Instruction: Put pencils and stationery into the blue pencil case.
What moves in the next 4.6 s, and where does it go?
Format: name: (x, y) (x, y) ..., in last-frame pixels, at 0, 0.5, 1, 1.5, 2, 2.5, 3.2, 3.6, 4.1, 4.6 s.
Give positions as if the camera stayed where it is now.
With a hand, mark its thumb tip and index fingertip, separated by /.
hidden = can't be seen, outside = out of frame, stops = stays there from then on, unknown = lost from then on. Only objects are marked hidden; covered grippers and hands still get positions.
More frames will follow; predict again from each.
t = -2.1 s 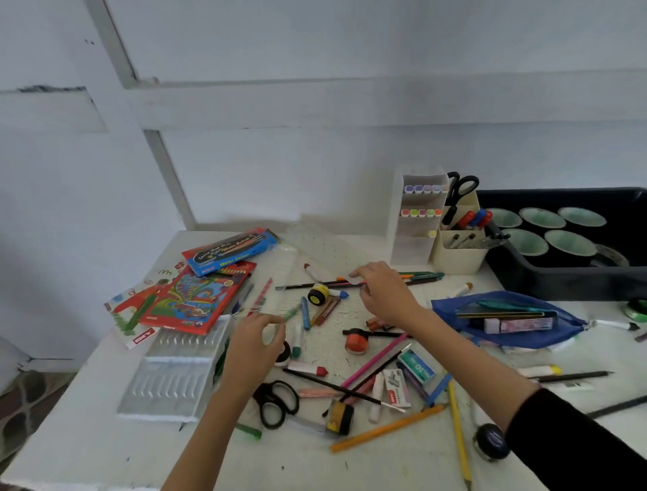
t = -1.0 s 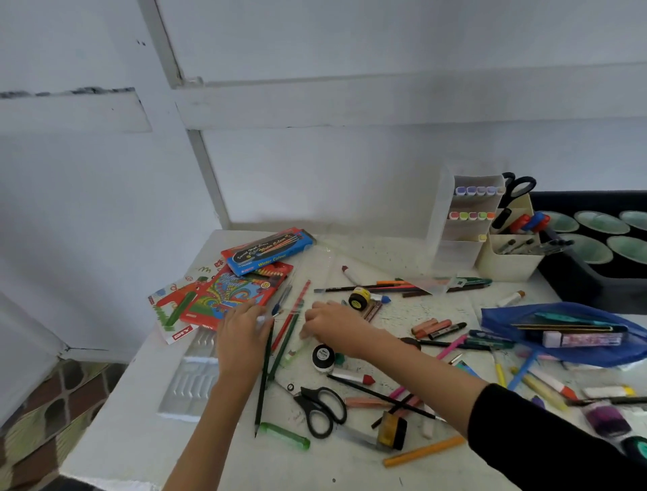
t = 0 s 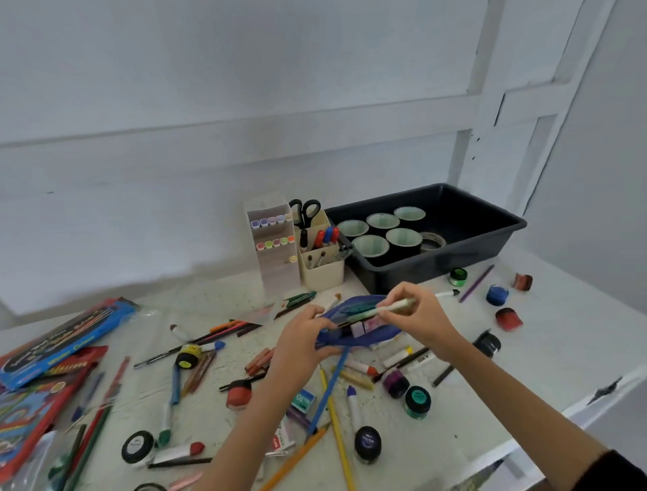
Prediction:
blue pencil case: (362, 322) (339, 312) (333, 302) (315, 310) (329, 311) (355, 304) (414, 222) (407, 254) (408, 257) (398, 256)
light green pen: (378, 311) (354, 307) hidden hidden hidden hidden hidden hidden hidden hidden
left hand: (340, 345)/(338, 324) (316, 317)/(319, 317) (295, 310)/(299, 298) (391, 295)/(381, 286) (351, 290)/(350, 289) (295, 289)/(296, 290) (389, 211)/(376, 202) (380, 249)/(376, 246) (384, 259)/(376, 253) (382, 266)/(377, 269)
right hand: (380, 314)/(386, 307) (358, 307)/(357, 309) (396, 301)/(392, 286) (384, 303)/(378, 294) (378, 300)/(375, 294) (406, 283)/(404, 279) (455, 194)/(451, 189) (439, 238)/(437, 238) (434, 240)/(430, 245) (403, 247)/(394, 238)

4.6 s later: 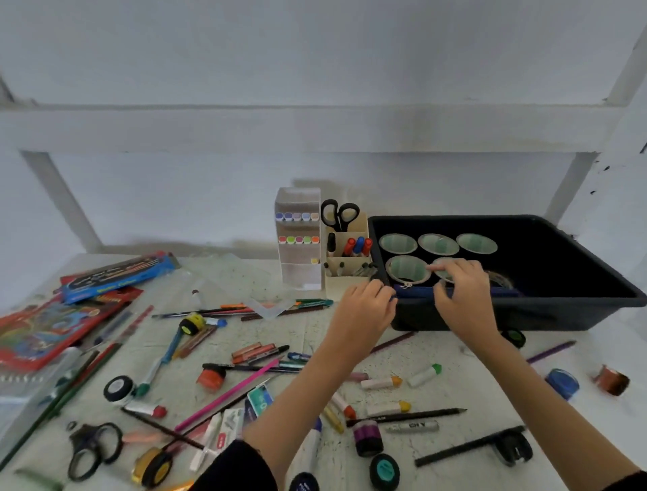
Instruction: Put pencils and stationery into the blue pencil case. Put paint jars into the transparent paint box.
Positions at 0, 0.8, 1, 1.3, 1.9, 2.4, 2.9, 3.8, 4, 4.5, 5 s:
blue pencil case: (430, 292) (445, 309) stops
transparent paint box: (238, 286) (238, 286) (238, 286) (238, 286) (236, 286) (242, 292) (286, 441) outside outside outside outside
left hand: (396, 299)/(393, 300) (161, 355)/(172, 347) (106, 346)/(119, 334) (72, 330)/(86, 322) (203, 258)/(201, 249) (194, 257)/(186, 275) (201, 381)/(212, 389) outside outside outside/(225, 469) (218, 451)/(220, 453)
right hand: (439, 283)/(429, 270) (237, 347)/(207, 353) (194, 337)/(165, 345) (158, 325)/(134, 330) (279, 296)/(306, 291) (309, 294)/(313, 295) (387, 427)/(379, 410) outside outside/(391, 490) outside/(401, 483) (398, 478)/(402, 462)

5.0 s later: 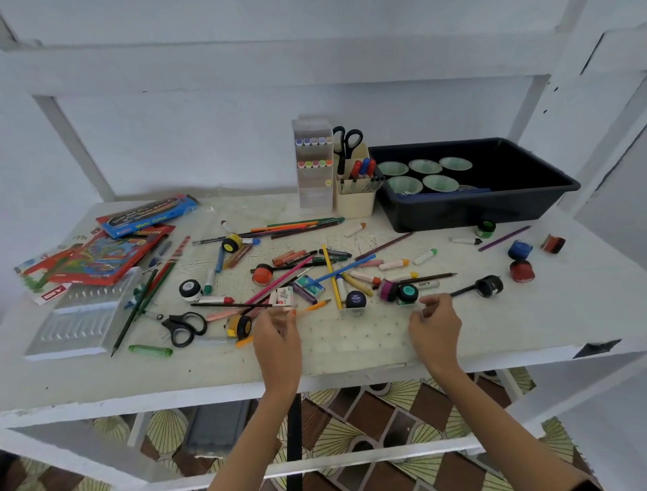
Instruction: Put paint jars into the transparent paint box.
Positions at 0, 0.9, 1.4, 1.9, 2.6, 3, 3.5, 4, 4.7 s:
teal paint jar: (406, 295) (413, 281) (412, 276) (404, 303) stops
purple paint jar: (388, 291) (388, 291) (388, 291) (388, 291) (389, 285) (396, 282) (405, 318) (411, 322) hidden
right hand: (417, 310)/(419, 300) (398, 275)/(405, 273) (400, 276)/(406, 263) (401, 305)/(396, 282) (377, 288)/(377, 279) (383, 290)/(386, 274) (389, 332)/(388, 313) (400, 321)/(395, 310) (396, 315)/(395, 309)

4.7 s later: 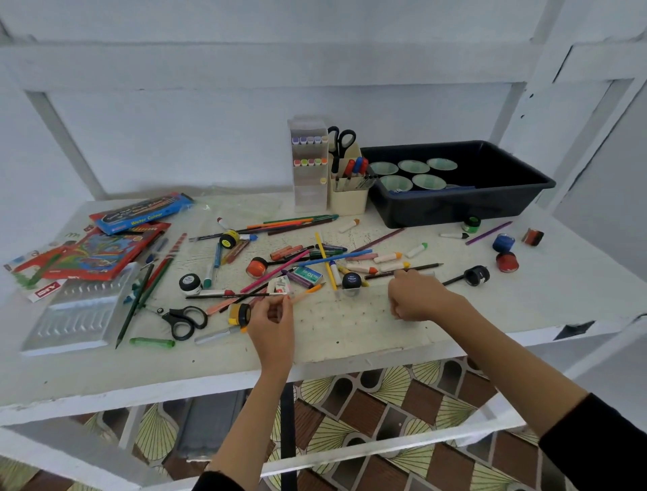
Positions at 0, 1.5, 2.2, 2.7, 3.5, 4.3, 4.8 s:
dark navy paint jar: (351, 282) (383, 297) stops
black paint jar: (476, 275) (476, 275) (483, 278) (445, 270) (387, 302) (394, 310) hidden
left hand: (286, 298)/(287, 297) (287, 297)/(287, 295) (287, 295)/(287, 297) (288, 294)/(285, 292) (289, 298)/(287, 294) (398, 271)/(399, 263) (415, 258)/(419, 259)
right hand: (393, 303)/(391, 298) (379, 301)/(367, 283) (470, 267)/(481, 263) (440, 263)/(443, 266) (376, 307)/(375, 290) (487, 259)/(486, 257) (485, 252)/(495, 250)

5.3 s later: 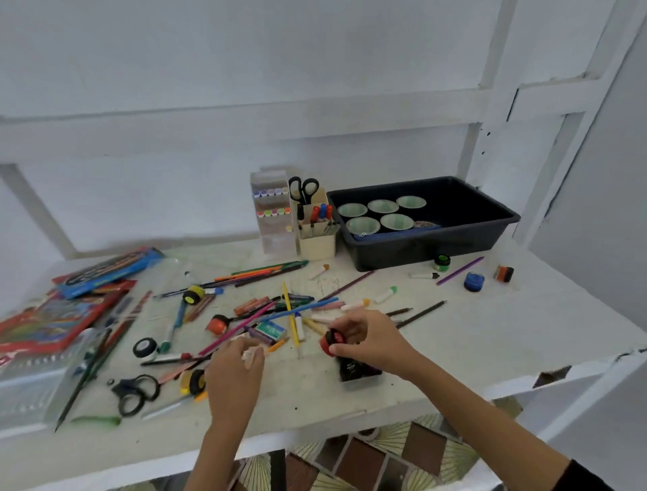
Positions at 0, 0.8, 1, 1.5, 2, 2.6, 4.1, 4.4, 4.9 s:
red paint jar: (333, 341) (323, 356) stops
blue paint jar: (473, 282) (473, 282) (473, 282) (473, 282) (474, 279) (424, 269) (301, 358) stops
brown paint jar: (503, 273) (503, 273) (503, 273) (503, 273) (505, 274) (459, 267) (325, 375) stops
left hand: (258, 348)/(259, 345) (244, 368)/(250, 356) (270, 340)/(271, 327) (458, 281)/(453, 267) (467, 282)/(482, 270) (438, 270)/(428, 260) (308, 365)/(301, 343) stops
right hand: (329, 350)/(328, 327) (314, 358)/(309, 332) (335, 337)/(334, 315) (497, 296)/(492, 286) (498, 271)/(505, 259) (451, 270)/(455, 258) (327, 374)/(310, 356) (327, 371)/(313, 352) (315, 368)/(320, 349)

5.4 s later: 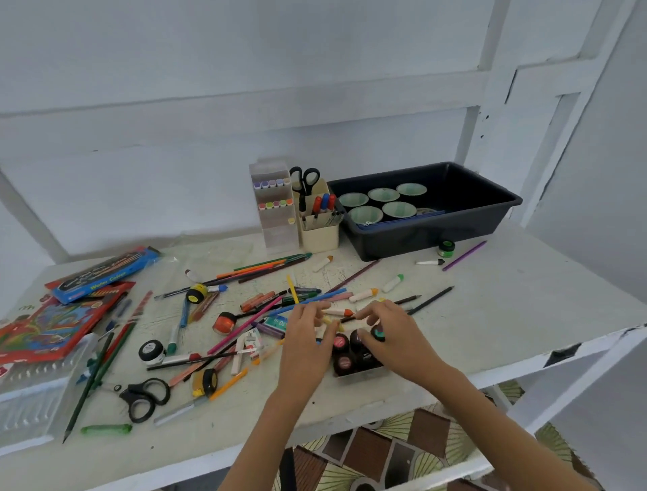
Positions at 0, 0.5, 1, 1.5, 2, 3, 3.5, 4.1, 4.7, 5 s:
green paint jar: (446, 249) (446, 249) (440, 243) (355, 286) (320, 367) (315, 375) stops
ochre yellow paint jar: (204, 382) (204, 382) (204, 382) (204, 382) (204, 382) (196, 387) (192, 389) (208, 347) (269, 363) (271, 366)
orange paint jar: (224, 323) (224, 323) (224, 323) (224, 323) (224, 323) (224, 323) (223, 321) (236, 309) (292, 343) (296, 352)
left hand: (335, 319)/(332, 303) (378, 276)/(387, 272) (368, 274)/(378, 269) (322, 300)/(332, 293) (282, 366)/(279, 352) (251, 350)/(250, 343) (201, 393)/(208, 364) (219, 347)/(210, 330) (283, 365)/(270, 342) (286, 372)/(274, 345)
right hand: (355, 328)/(356, 317) (462, 253)/(462, 251) (428, 246)/(437, 240) (347, 293)/(350, 277) (316, 378)/(309, 358) (280, 335)/(286, 333) (214, 322)/(227, 316) (221, 325)/(225, 308) (290, 355)/(286, 330) (292, 362)/(283, 343)

